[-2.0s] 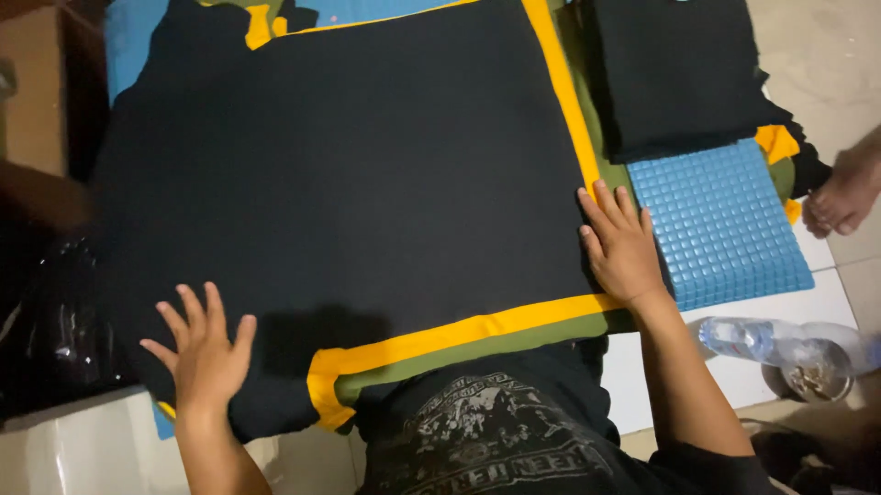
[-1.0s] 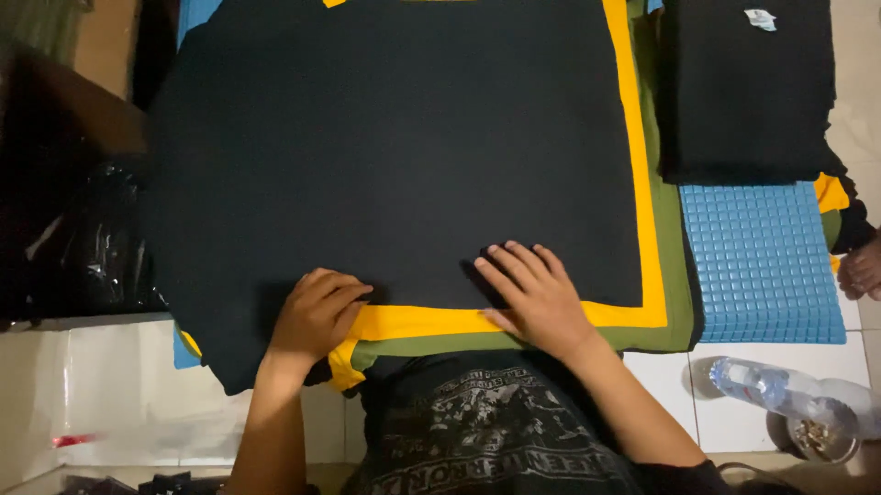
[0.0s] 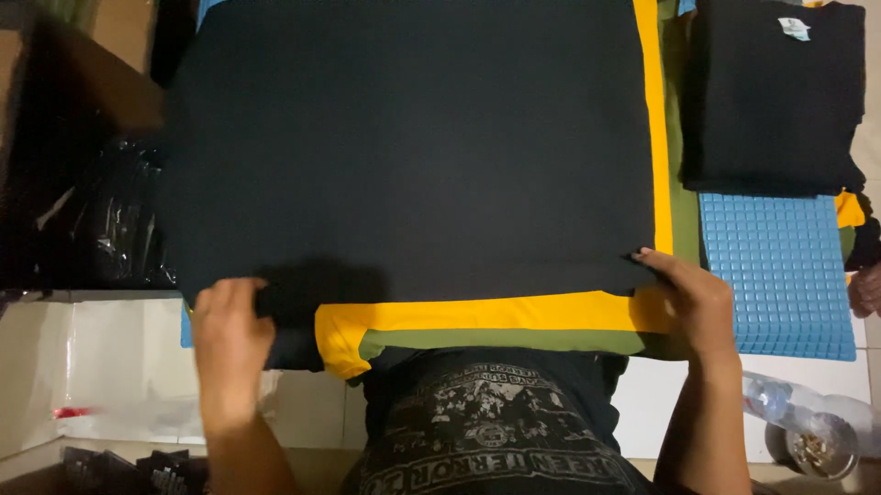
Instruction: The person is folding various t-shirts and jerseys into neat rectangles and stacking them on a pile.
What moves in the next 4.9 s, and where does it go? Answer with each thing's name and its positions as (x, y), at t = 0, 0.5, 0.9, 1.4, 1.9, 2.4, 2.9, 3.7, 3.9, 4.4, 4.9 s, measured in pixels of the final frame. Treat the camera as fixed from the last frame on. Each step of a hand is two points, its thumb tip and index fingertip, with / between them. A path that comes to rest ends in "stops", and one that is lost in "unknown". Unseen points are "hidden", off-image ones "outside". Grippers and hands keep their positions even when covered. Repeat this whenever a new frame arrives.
black t-shirt: (410, 148) (407, 130) (411, 95) (404, 102) (401, 101) (410, 106) (406, 110) (409, 111) (409, 118) stops
left hand: (249, 323)/(260, 287) (138, 205)/(142, 175) (152, 40)/(144, 49) (190, 189)/(158, 167) (157, 182)/(158, 187) (144, 196)/(156, 207) (143, 191)/(158, 213) (156, 190)/(150, 198) (312, 139)/(293, 107) (437, 185)/(428, 136) (401, 192)/(386, 143)
right hand: (651, 282)/(642, 256) (656, 170)/(654, 157) (639, 70)/(649, 53) (636, 167)/(667, 118) (639, 157)/(664, 118) (645, 171)/(674, 131) (650, 185)/(674, 133) (653, 177)/(670, 140) (590, 138)/(609, 100) (530, 165)/(557, 115) (557, 162)/(596, 103)

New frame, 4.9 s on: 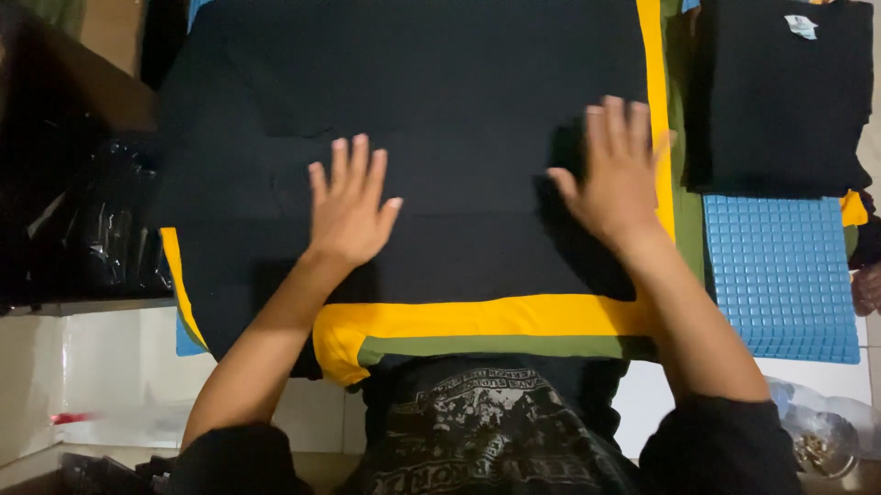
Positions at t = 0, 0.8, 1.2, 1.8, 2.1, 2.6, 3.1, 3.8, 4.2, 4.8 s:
black t-shirt: (406, 121) (406, 121) (406, 121) (397, 135) (392, 131) (388, 133) (395, 133) stops
left hand: (396, 201)/(381, 151) (264, 213)/(237, 177) (299, 173)/(265, 135) (242, 71)/(212, 46) (219, 70)/(208, 63) (171, 105)/(180, 112) (193, 84)/(194, 108) (189, 84)/(193, 100) (199, 122)/(194, 101) (175, 102)/(188, 98)
right hand: (555, 170)/(594, 110) (572, 161)/(612, 119) (312, 160)/(286, 97) (330, 81)/(341, 76) (312, 76)/(323, 74) (325, 130)/(285, 95) (326, 97)/(316, 92) (291, 132)/(290, 121) (273, 155)/(268, 120) (278, 138)/(300, 142)

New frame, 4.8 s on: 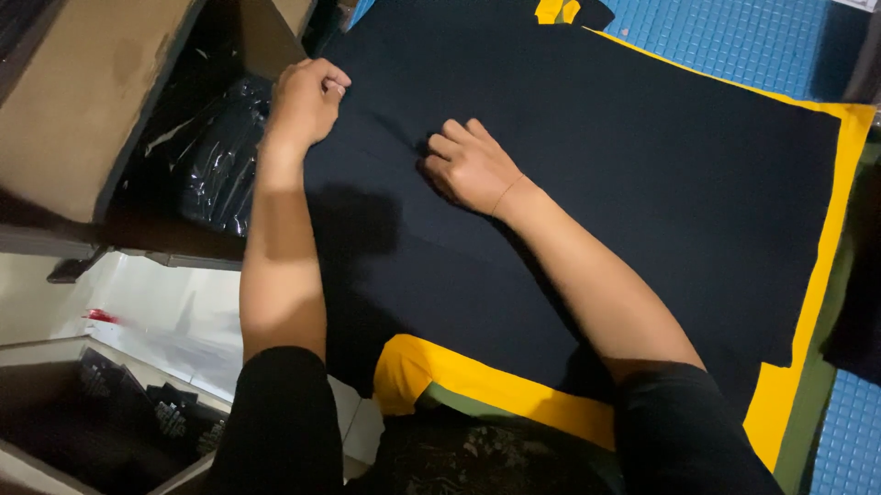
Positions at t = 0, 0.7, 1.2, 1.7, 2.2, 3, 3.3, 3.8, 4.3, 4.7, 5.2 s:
black t-shirt: (534, 188) (536, 187) (545, 172) (545, 172) (545, 172) (555, 166) (553, 174) (549, 190) (536, 233) (542, 243) (514, 218)
left hand: (332, 85)/(345, 84) (354, 85)/(342, 95) (435, 119)/(441, 82) (444, 133)/(445, 83) (404, 245)/(396, 180) (321, 214)/(343, 174) (297, 207)/(323, 183) (303, 232)/(331, 197) (289, 276)/(316, 246) (469, 234)/(474, 187) (567, 109)/(572, 85)
right hand: (425, 160)/(443, 171) (464, 138)/(480, 140) (429, 174)/(443, 120) (635, 243)/(679, 194) (733, 374)/(787, 316) (771, 347)/(756, 309) (772, 361)/(766, 325) (776, 388)/(765, 355) (759, 439)/(746, 404) (787, 324)/(799, 288) (768, 166)/(809, 157)

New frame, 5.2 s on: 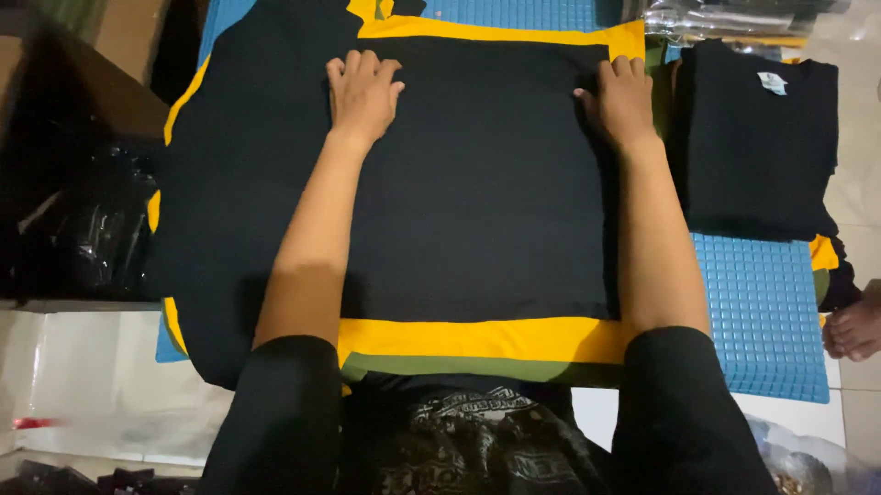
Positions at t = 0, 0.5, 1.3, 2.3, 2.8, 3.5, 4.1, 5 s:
black t-shirt: (396, 193) (403, 207) (401, 234) (408, 229) (414, 228) (414, 227) (412, 228) (397, 234)
left hand: (400, 83)/(396, 63) (366, 130)/(368, 129) (368, 238)/(372, 221) (178, 138)/(172, 129) (168, 148)/(174, 133) (166, 147)/(178, 129) (168, 146)/(176, 131) (341, 253)/(332, 218)
right hand: (577, 88)/(602, 72) (633, 125)/(631, 127) (607, 214)/(624, 222) (300, 114)/(318, 109) (289, 290)/(273, 283) (283, 302)/(271, 292) (265, 304)/(255, 301) (569, 234)/(566, 193)

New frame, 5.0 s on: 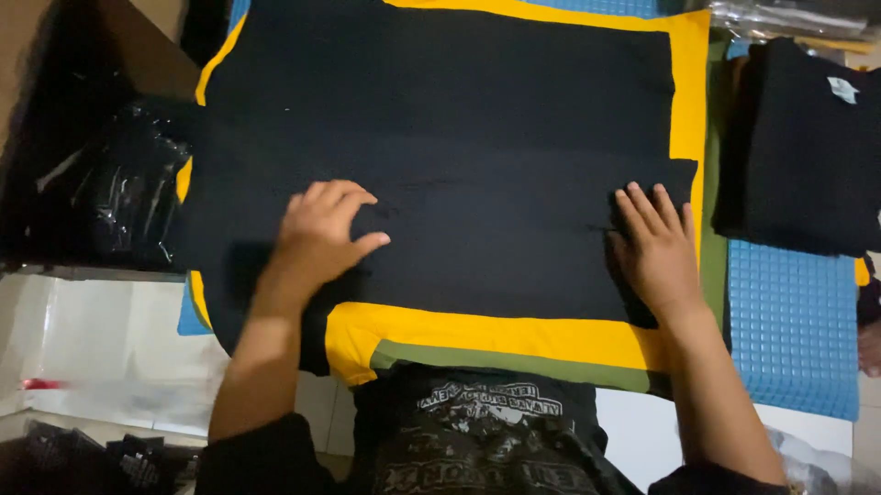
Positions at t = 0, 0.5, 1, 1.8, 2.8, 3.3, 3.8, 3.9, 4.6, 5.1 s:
black t-shirt: (434, 223) (439, 216) (444, 215) (444, 215) (446, 217) (450, 214) (442, 215) (442, 215) (442, 215) (483, 214)
left hand: (379, 240)/(373, 203) (359, 219)/(358, 222) (473, 198)/(474, 156) (239, 180)/(209, 145) (253, 170)/(232, 157) (246, 202)/(226, 182) (392, 195)/(378, 146) (395, 198)/(379, 147) (544, 239)/(559, 186) (706, 251)/(686, 222)
right hand: (614, 235)/(617, 193) (661, 247)/(647, 214) (531, 211)/(550, 157) (522, 212)/(529, 152) (366, 177)/(366, 139) (369, 213)/(366, 146) (421, 203)/(425, 152) (453, 206)/(465, 154) (657, 199)/(693, 168) (784, 190)/(771, 179)

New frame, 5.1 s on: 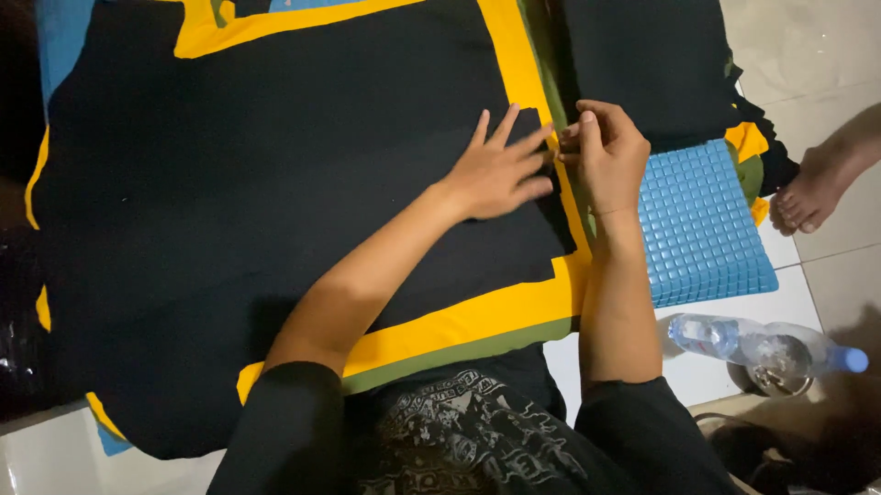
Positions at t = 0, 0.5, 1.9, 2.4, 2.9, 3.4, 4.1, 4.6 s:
black t-shirt: (317, 241) (315, 244) (240, 259) (229, 263) stops
left hand: (555, 190)/(539, 166) (496, 135)/(504, 119) (305, 224)/(279, 193) (324, 211)/(314, 166) (337, 221)/(313, 175) (315, 210)/(311, 173) (347, 276)/(326, 224) (318, 295)/(302, 249)
right hand: (588, 111)/(577, 104) (522, 168)/(546, 146) (376, 166)/(364, 144) (351, 205)/(335, 173) (386, 155)/(387, 147) (363, 169)/(349, 146) (366, 268)/(382, 185) (389, 240)/(410, 213)

